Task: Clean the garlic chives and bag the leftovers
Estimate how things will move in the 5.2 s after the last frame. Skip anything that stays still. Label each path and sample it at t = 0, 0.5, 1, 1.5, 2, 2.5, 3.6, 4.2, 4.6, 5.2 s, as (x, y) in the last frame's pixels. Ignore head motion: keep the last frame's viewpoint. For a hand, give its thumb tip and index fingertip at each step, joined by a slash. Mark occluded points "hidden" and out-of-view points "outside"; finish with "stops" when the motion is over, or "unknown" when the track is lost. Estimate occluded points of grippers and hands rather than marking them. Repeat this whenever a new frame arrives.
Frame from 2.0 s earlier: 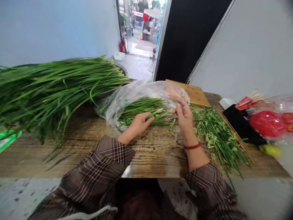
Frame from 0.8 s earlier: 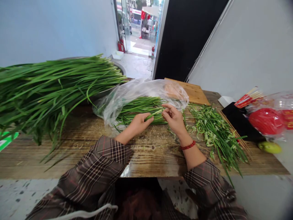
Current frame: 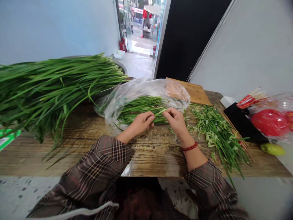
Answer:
small bunch of garlic chives: (155, 114) (151, 112) (147, 108) (149, 109) (150, 112) (148, 109) (153, 113) (150, 111) stops
left hand: (156, 118)/(155, 121) (152, 115)/(151, 116) (148, 112)/(148, 112) (152, 112)/(153, 112) (152, 115)/(146, 119) (151, 112)/(148, 117) (155, 117)/(154, 119) (152, 114)/(149, 119) (152, 114)/(148, 118) (153, 113)/(151, 115)
right hand: (163, 112)/(166, 117) (177, 109)/(176, 107) (170, 114)/(168, 112) (166, 111)/(166, 116) (178, 105)/(175, 113) (177, 106)/(174, 112) (165, 112)/(163, 111) (178, 110)/(177, 104) (178, 110)/(178, 114) (166, 119)/(165, 119)

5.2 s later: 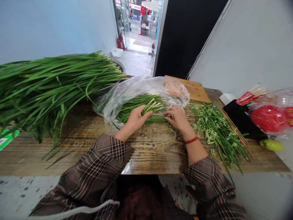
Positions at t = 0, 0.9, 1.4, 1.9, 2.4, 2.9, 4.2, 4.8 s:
small bunch of garlic chives: (147, 108) (149, 110) (149, 109) (148, 109) (153, 114) (147, 110) (147, 109) (149, 111)
left hand: (152, 112)/(150, 114) (151, 114)/(150, 116) (151, 114)/(150, 116) (150, 113)/(146, 117) (155, 119)/(152, 121) (151, 114)/(148, 116) (150, 113)/(149, 115) (152, 116)/(151, 117)
right hand: (165, 117)/(164, 117) (163, 111)/(163, 107) (161, 114)/(162, 106) (170, 107)/(167, 105) (164, 109)/(164, 112) (160, 125)/(160, 122) (173, 108)/(171, 108) (161, 113)/(160, 113)

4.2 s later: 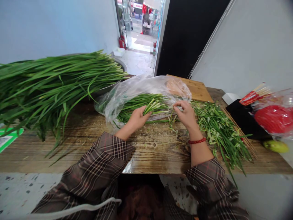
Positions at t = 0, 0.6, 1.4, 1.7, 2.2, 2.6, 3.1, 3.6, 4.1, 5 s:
small bunch of garlic chives: (148, 108) (150, 110) (152, 111) (150, 110) (151, 110) (150, 109) (148, 109) (150, 110) (147, 108) (140, 103)
left hand: (151, 112)/(150, 114) (153, 115)/(152, 117) (154, 115)/(153, 118) (152, 114)/(152, 116) (153, 114)/(153, 114) (153, 113)/(152, 115) (152, 112)/(152, 112) (153, 115)/(153, 116) (151, 111)/(151, 111) (141, 106)/(143, 105)
right hand: (174, 107)/(173, 108) (162, 112)/(162, 113) (161, 110)/(161, 111) (178, 102)/(175, 109) (165, 110)/(165, 107) (172, 105)/(170, 108) (165, 119)/(165, 120) (169, 108)/(168, 110) (177, 105)/(176, 109) (163, 105)/(162, 105)

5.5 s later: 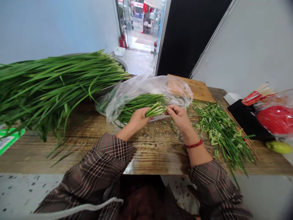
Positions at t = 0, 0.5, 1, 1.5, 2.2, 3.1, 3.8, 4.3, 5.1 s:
small bunch of garlic chives: (152, 111) (151, 110) (149, 108) (155, 115) (145, 105) (151, 110) stops
left hand: (151, 116)/(152, 119) (151, 115)/(151, 117) (150, 113)/(149, 116) (151, 119)/(156, 118) (149, 109)/(149, 109) (154, 115)/(155, 115) (151, 115)/(153, 116) stops
right hand: (167, 108)/(166, 111) (165, 108)/(165, 109) (168, 114)/(168, 112) (166, 110)/(166, 114) (172, 108)/(171, 109) (161, 113)/(163, 102) (169, 111)/(168, 107) (164, 111)/(164, 113) (168, 110)/(168, 111)

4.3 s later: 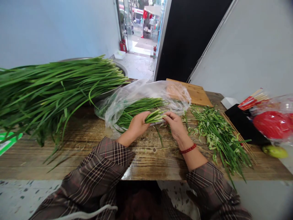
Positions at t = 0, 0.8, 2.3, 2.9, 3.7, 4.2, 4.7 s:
small bunch of garlic chives: (152, 117) (152, 116) (141, 107) (143, 109) (148, 113) (137, 106) (138, 106)
left hand: (150, 121)/(153, 121) (150, 120)/(153, 119) (143, 111)/(143, 110) (146, 112)/(147, 113) (151, 116)/(149, 119) (142, 107)/(141, 108) (142, 108)/(142, 106)
right hand: (163, 115)/(163, 117) (167, 115)/(167, 116) (165, 112)/(163, 111) (164, 114)/(163, 116) (168, 109)/(166, 114) (167, 111)/(165, 112) (153, 110)/(153, 112)

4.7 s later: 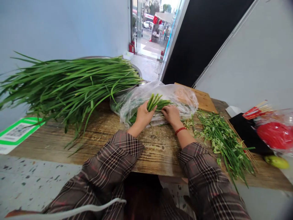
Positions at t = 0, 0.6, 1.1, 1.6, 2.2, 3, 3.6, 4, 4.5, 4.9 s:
small bunch of garlic chives: (152, 104) (156, 107) (163, 114) (164, 115) (161, 114) (157, 108) (157, 107) (161, 111) (155, 107) (156, 107)
left hand: (156, 106)/(155, 105) (160, 110)/(160, 111) (167, 117)/(163, 119) (165, 119)/(164, 119) (161, 119)/(162, 118) (159, 111)/(159, 109) (158, 110)/(158, 110) (162, 115)/(161, 115) (158, 110)/(158, 108) (159, 111)/(158, 109)
right hand: (162, 110)/(162, 111) (177, 114)/(176, 114) (173, 114)/(173, 114) (170, 119)/(172, 113) (182, 116)/(180, 116) (175, 113)/(173, 118) (166, 120)/(164, 121) (176, 112)/(173, 111) (176, 109)/(175, 109) (175, 107)/(173, 106)

